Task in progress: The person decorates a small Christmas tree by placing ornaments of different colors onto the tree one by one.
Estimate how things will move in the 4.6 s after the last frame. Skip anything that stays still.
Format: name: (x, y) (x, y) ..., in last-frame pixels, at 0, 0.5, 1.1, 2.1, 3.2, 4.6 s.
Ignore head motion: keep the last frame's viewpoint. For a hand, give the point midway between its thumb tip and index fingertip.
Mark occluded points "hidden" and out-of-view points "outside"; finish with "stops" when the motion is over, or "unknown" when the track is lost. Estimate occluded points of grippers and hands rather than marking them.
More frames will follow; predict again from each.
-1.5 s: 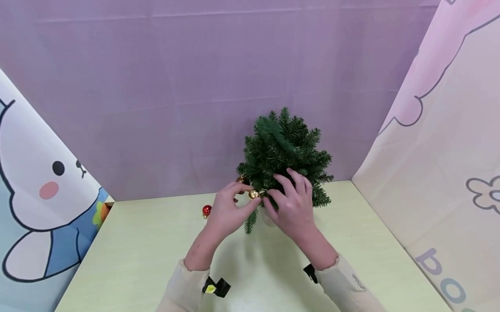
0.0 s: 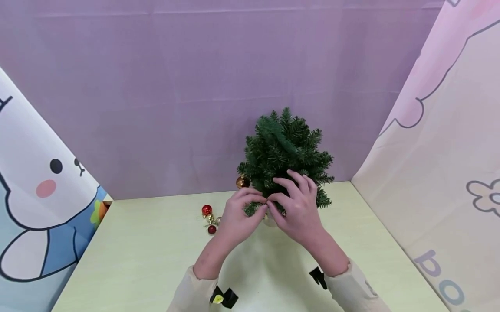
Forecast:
shiny gold ball ornament: hidden hidden (267, 211) (266, 202) stops
left hand: (266, 205) (265, 204) (264, 201) (260, 189) (260, 184) (242, 209)
right hand: (268, 201) (267, 201) (266, 197) (271, 187) (270, 185) (286, 171)

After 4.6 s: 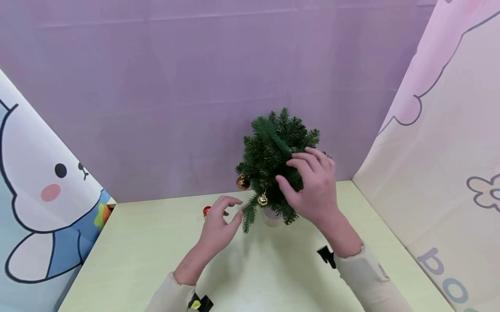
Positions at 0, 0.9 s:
left hand: (241, 209) (202, 235)
right hand: (282, 170) (299, 117)

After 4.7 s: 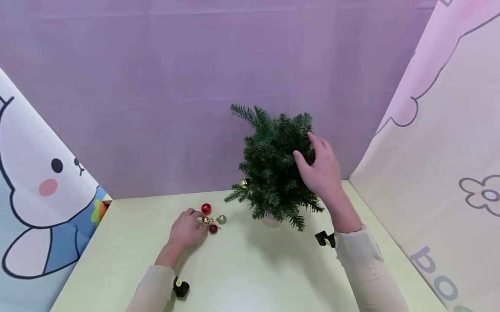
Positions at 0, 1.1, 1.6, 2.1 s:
shiny gold ball ornament: (205, 220) (201, 219) (207, 218) (218, 218)
left hand: (204, 221) (201, 219) (207, 220) (218, 220)

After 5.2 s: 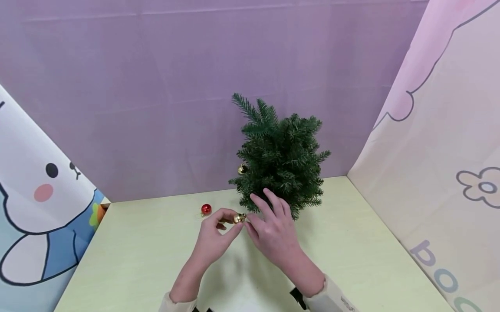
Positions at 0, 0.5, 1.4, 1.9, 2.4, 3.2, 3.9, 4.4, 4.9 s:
shiny gold ball ornament: (238, 219) (238, 221) (262, 230) (256, 229) (250, 228) (247, 218) (248, 224) stops
left hand: (239, 221) (240, 223) (244, 222) (250, 218) (249, 215) (246, 206) (245, 213) (245, 206) (246, 209)
right hand: (246, 220) (246, 220) (254, 216) (251, 214) (253, 214) (254, 210) (255, 217) (255, 212) (254, 213)

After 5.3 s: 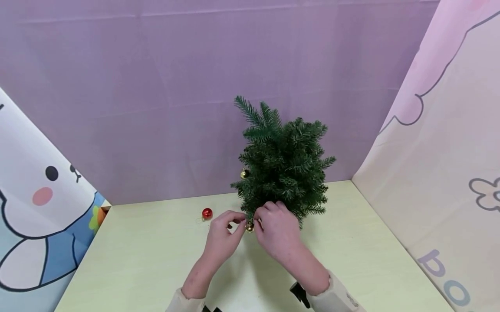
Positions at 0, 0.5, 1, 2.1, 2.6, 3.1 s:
left hand: (246, 221) (240, 230) (223, 238) (195, 247) (197, 251) (200, 258)
right hand: (255, 220) (260, 222) (281, 201) (315, 122) (316, 131) (316, 138)

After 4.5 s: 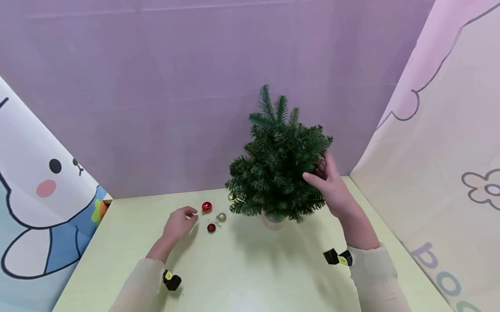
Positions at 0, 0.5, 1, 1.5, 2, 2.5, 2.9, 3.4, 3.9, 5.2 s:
shiny red ball ornament: (206, 207) (207, 207) (200, 210) (196, 212) (202, 209) (202, 209) (200, 209) (196, 213) (192, 215) (191, 226)
left hand: (195, 214) (207, 204) (197, 209) (193, 211) (196, 208) (202, 207) (202, 210) (198, 213) (194, 218) (194, 225)

